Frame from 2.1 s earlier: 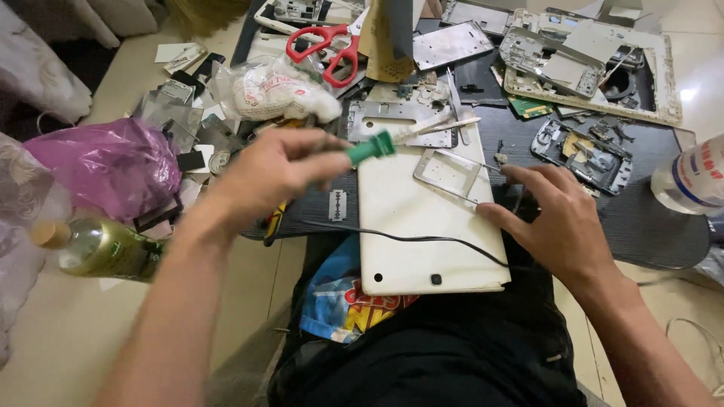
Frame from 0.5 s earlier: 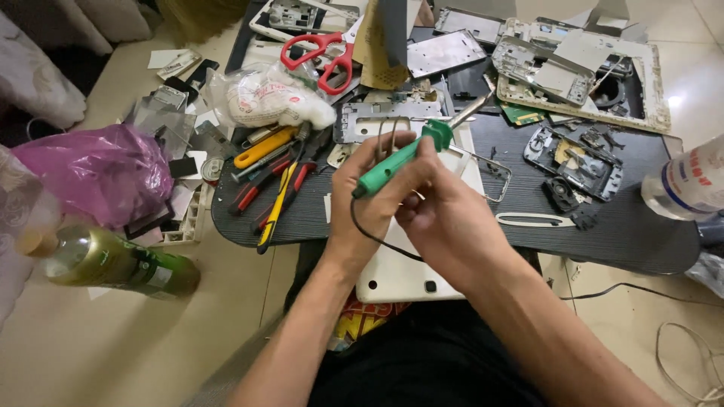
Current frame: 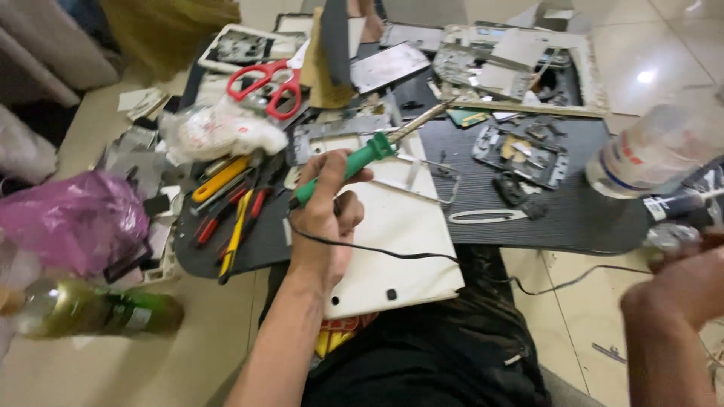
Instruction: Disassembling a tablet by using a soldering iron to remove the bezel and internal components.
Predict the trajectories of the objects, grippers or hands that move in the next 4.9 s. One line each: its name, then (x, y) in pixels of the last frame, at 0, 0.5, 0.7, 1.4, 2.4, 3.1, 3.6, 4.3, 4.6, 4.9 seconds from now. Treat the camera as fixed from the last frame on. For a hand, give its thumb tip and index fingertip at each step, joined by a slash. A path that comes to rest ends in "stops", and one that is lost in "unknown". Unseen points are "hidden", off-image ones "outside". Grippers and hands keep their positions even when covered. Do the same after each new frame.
green soldering iron: (378, 148) (339, 157) (321, 163) (339, 153) (244, 144) (297, 120) (358, 162) (367, 163) (371, 166) (374, 168)
thin silver phone bezel frame: (414, 177) (414, 177) (414, 177) (414, 177) (414, 177) (414, 177) (414, 177) (436, 190) stops
curved metal tweezers: hidden hidden hidden hidden hidden hidden (301, 126) (307, 128) (312, 130) (315, 129)
yellow power strip with plugs: hidden hidden hidden (604, 292) (614, 352) stops
left hand: (335, 161)/(347, 152) (292, 175)/(313, 170) (273, 181)/(296, 176) (292, 171)/(312, 165) (177, 153)/(209, 156) (252, 113)/(276, 115) (323, 128)/(337, 152) (335, 140)/(341, 157) (340, 141)/(344, 162) (342, 143)/(346, 164)
right hand: outside/(713, 238) (722, 252)/(716, 251) (719, 239)/(715, 238) (622, 283)/(615, 274) (504, 186)/(507, 182) (294, 358)/(311, 354) (447, 207)/(449, 212) (456, 219)/(487, 183) (455, 224)/(482, 189) (456, 225)/(484, 188)

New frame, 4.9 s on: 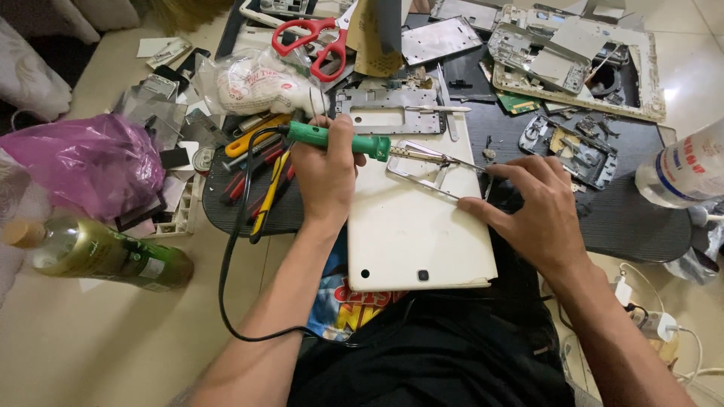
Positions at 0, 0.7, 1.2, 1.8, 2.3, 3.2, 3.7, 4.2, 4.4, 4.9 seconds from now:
green soldering iron: (378, 147) (394, 128) (382, 134) (389, 131) (376, 137) (358, 153) (366, 179) (361, 176) (357, 172) (363, 173)
curved metal tweezers: (318, 104) (349, 73) (328, 93) (340, 83) (327, 89) (308, 126) (333, 160) (318, 158) (309, 155) (320, 153)
left hand: (346, 120)/(349, 142) (371, 90)/(375, 130) (349, 105)/(366, 140) (371, 88)/(372, 124) (354, 90)/(360, 122) (326, 138)/(348, 144) (360, 163)/(361, 175) (344, 162)/(350, 174) (337, 158)/(344, 167) (343, 159)/(350, 179)
right hand: (459, 209)/(489, 173) (460, 208)/(489, 173) (460, 208)/(488, 171) (461, 201)/(482, 166) (468, 198)/(479, 155) (430, 181)/(493, 131) (427, 215)/(481, 123) (420, 215)/(480, 119) stops

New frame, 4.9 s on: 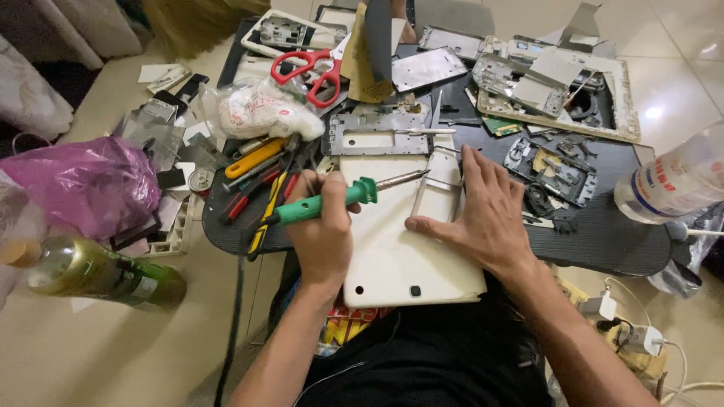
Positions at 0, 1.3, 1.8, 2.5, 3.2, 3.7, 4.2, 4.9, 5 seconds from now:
green soldering iron: (355, 193) (382, 202) (373, 179) (416, 201) (353, 173) (376, 199) (380, 218) (359, 192) (353, 182)
thin silver phone bezel frame: (438, 190) (440, 191) (437, 190) (445, 177) (436, 189) stops
curved metal tweezers: (315, 175) (388, 166) (360, 143) (420, 167) (315, 148) (369, 172) (351, 171) (330, 171) (321, 158)
left hand: (336, 180)/(343, 198) (400, 168)/(394, 190) (379, 155)/(379, 174) (424, 174)/(417, 178) (345, 152)/(348, 170) (389, 176)/(380, 198) (394, 202)/(381, 216) (354, 175)/(357, 193) (347, 163)/(354, 181)
right hand: (407, 231)/(466, 145) (418, 238)/(469, 149) (415, 240)/(469, 149) (418, 244)/(468, 148) (417, 236)/(468, 148) stops

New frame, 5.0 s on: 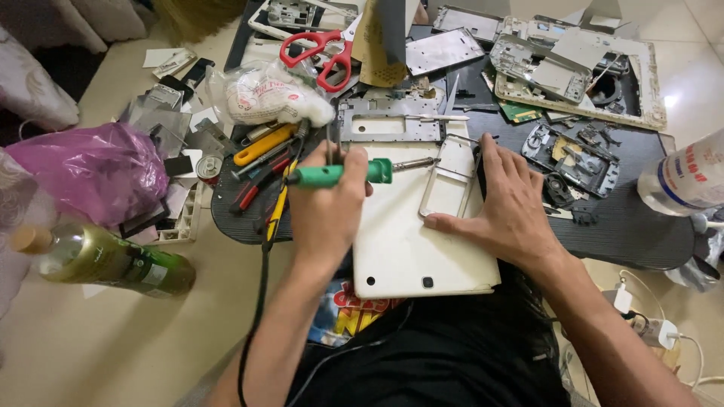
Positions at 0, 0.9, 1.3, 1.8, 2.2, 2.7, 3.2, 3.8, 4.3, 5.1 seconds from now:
green soldering iron: (366, 171) (354, 170) (347, 165) (345, 165) (346, 166) (356, 172) (360, 174) stops
thin silver phone bezel frame: (450, 179) (434, 193) (427, 189) (441, 188) (494, 158) (467, 161) stops
curved metal tweezers: (334, 145) (304, 150) (293, 147) (291, 147) (293, 146) (307, 143) (312, 144) stops
left hand: (361, 150)/(367, 170) (332, 148)/(335, 171) (319, 142)/(324, 166) (318, 144)/(325, 169) (320, 148)/(323, 165) (338, 146)/(338, 169) (342, 148)/(343, 171) stops
right hand: (429, 229)/(487, 135) (484, 193)/(465, 148) (462, 176)/(483, 159) (440, 206)/(459, 219) (527, 161)/(533, 154) (468, 188)/(499, 151) (469, 185)/(495, 149) stops

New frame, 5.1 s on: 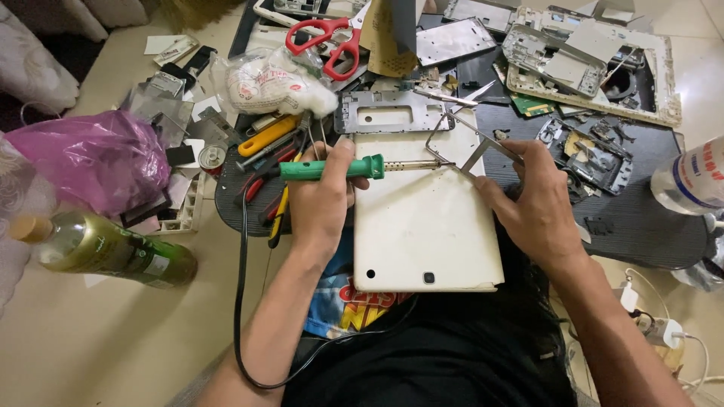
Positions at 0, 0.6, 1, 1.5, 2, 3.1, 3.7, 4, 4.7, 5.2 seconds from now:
green soldering iron: (368, 167) (369, 168) (368, 168) (369, 166) (370, 165) (383, 154) stops
thin silver phone bezel frame: (475, 154) (474, 154) (475, 153) (474, 154) (471, 154) (469, 162) (464, 167) stops
curved metal tweezers: (318, 137) (320, 136) (318, 137) (320, 134) (321, 135) (358, 134) (442, 187) stops
left hand: (351, 142)/(351, 166) (352, 142)/(354, 167) (351, 141)/(353, 166) (353, 139)/(355, 166) (353, 140)/(355, 167) (349, 151)/(365, 139) (440, 192)/(431, 204) (439, 193)/(431, 204) (437, 192)/(429, 202) (434, 197)/(429, 206)
right hand: (477, 177)/(508, 143) (478, 176)/(507, 142) (477, 177)/(506, 143) (476, 176)/(508, 142) (473, 177)/(501, 142) (467, 186)/(498, 151) (463, 191)/(493, 157) stops

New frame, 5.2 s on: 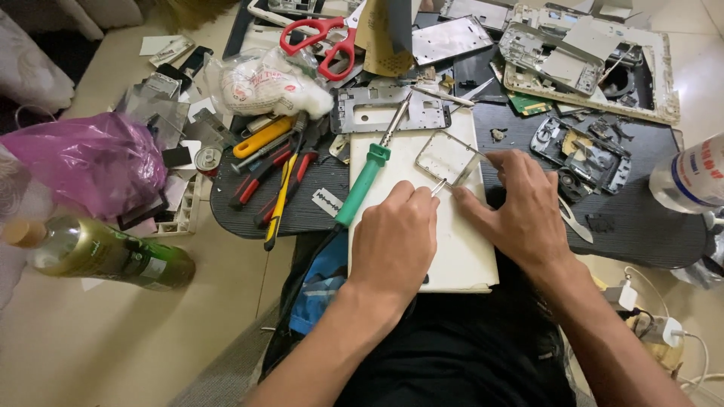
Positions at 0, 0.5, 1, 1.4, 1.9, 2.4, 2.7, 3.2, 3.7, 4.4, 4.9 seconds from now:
left hand: (431, 197)/(426, 206) (432, 199)/(430, 208) (432, 199)/(434, 203) (433, 203)/(436, 190) (427, 193)/(433, 184) (420, 182)/(426, 189) (419, 184)/(425, 190) (424, 188)/(432, 194) (422, 181)/(425, 188) (421, 182)/(428, 190) (424, 195)/(426, 195)

